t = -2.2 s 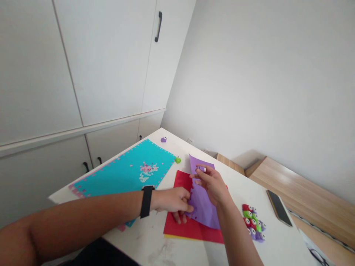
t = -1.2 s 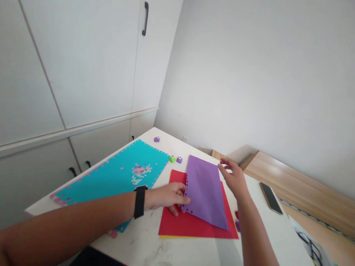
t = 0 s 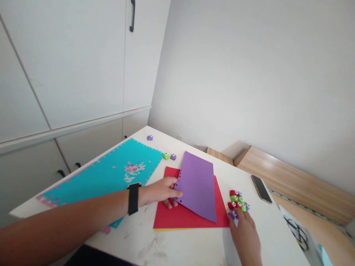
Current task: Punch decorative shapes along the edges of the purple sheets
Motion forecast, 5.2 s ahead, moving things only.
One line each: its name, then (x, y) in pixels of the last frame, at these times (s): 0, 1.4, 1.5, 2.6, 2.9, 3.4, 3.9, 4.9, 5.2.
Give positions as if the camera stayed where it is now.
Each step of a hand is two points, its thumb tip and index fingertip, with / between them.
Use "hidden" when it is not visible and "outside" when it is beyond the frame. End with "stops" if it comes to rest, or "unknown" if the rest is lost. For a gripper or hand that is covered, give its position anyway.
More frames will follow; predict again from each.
purple paper sheet: (197, 185) (194, 180) stops
purple craft punch: (234, 216) (188, 204) stops
left hand: (186, 196)/(182, 192) (188, 194)/(187, 190) (188, 193)/(187, 190) (188, 194)/(187, 189) (189, 195)/(189, 190) (189, 195)/(189, 189) (190, 196)/(190, 190) (190, 196)/(191, 192) (189, 196)/(191, 194)
right hand: (232, 215)/(233, 209) (186, 207)/(192, 208) (186, 208)/(192, 209) (186, 207)/(192, 210) (187, 207)/(193, 210) (186, 208)/(192, 210) (186, 207)/(191, 209) (187, 209)/(193, 209) (187, 211)/(194, 208)

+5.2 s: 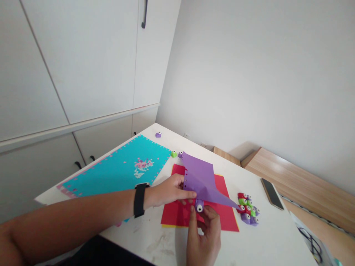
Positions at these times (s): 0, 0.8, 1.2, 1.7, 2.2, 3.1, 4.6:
left hand: (198, 196)/(199, 194) (199, 200)/(200, 196) (198, 199)/(199, 196) (198, 203)/(199, 199) (197, 204)/(199, 199) (197, 206)/(197, 202) (194, 203)/(195, 201)
right hand: (195, 211)/(202, 209) (194, 211)/(201, 212) (193, 211)/(201, 212) (195, 211)/(203, 211) (195, 210)/(203, 208) (202, 206)/(205, 205) (199, 203)/(196, 203)

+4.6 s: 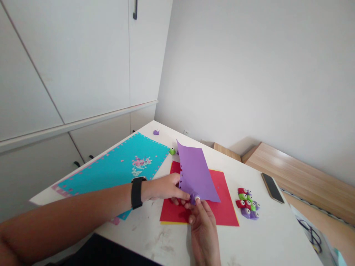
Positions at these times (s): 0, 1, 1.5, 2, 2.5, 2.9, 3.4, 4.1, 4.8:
purple paper sheet: (195, 174) (195, 172) (196, 171) (202, 190) (207, 183) (205, 185) (205, 185) (205, 183) (204, 179)
purple craft punch: (195, 199) (196, 199) (212, 203) (204, 163) (178, 157) stops
red craft punch: (240, 204) (240, 204) (240, 204) (240, 204) (240, 204) (241, 204) (241, 204) (203, 211) (193, 216)
left hand: (193, 200)/(193, 197) (193, 199)/(194, 197) (194, 186)/(191, 186) (191, 206)/(183, 209) (188, 208)/(182, 210) (194, 196)/(188, 202) (193, 196)/(190, 192) (190, 191)/(187, 188) (192, 190)/(187, 187)
right hand: (197, 199)/(195, 199) (198, 199)/(196, 198) (214, 205)/(214, 197) (204, 161)/(202, 162) (178, 160)/(178, 155) (223, 169)/(220, 168) (242, 206)/(237, 198) (203, 215)/(204, 206) (188, 217)/(193, 210)

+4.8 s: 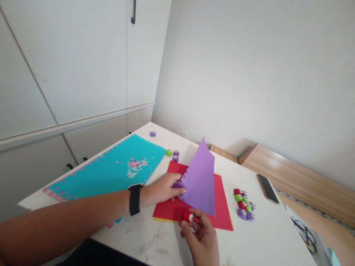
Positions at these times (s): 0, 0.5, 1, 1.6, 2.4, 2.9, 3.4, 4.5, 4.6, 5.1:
purple paper sheet: (200, 180) (194, 175) (192, 176) (193, 176) (192, 174) (190, 173) stops
red craft punch: (188, 217) (193, 207) (192, 207) (195, 202) (193, 201) (193, 202) (196, 199) stops
left hand: (188, 191)/(183, 189) (191, 187)/(190, 184) (190, 188)/(190, 182) (191, 192)/(190, 187) stops
right hand: (184, 219)/(189, 212) (190, 209)/(196, 207) (189, 208)/(195, 209) (192, 205)/(198, 204) (199, 201)/(197, 198) (197, 202)/(199, 198) (198, 203)/(199, 200) (196, 199)/(196, 196) stops

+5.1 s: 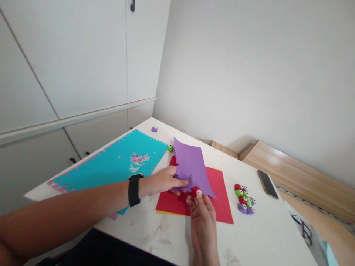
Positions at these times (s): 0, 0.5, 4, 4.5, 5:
purple paper sheet: (191, 168) (194, 171) (203, 194) stops
red craft punch: (196, 192) (196, 195) (172, 160) stops
left hand: (192, 184)/(192, 181) (191, 184)/(193, 178) (186, 206)/(191, 191) (186, 205)/(189, 192) (187, 200)/(191, 187)

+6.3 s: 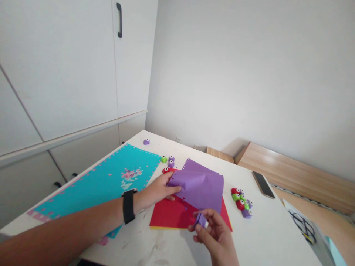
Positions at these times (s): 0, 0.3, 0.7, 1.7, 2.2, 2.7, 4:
purple craft punch: (202, 222) (195, 210) (194, 207) (196, 206) (198, 202) stops
left hand: (183, 189)/(183, 177) (184, 188)/(184, 177) (185, 188)/(184, 175) (188, 196)/(189, 182) (188, 196)/(190, 180) (187, 197)/(191, 180) (187, 198)/(190, 187)
right hand: (199, 224)/(201, 215) (189, 208)/(195, 208) (189, 207)/(197, 208) (189, 205)/(200, 206) (199, 205)/(203, 203) (197, 207)/(198, 206) (197, 204)/(195, 208)

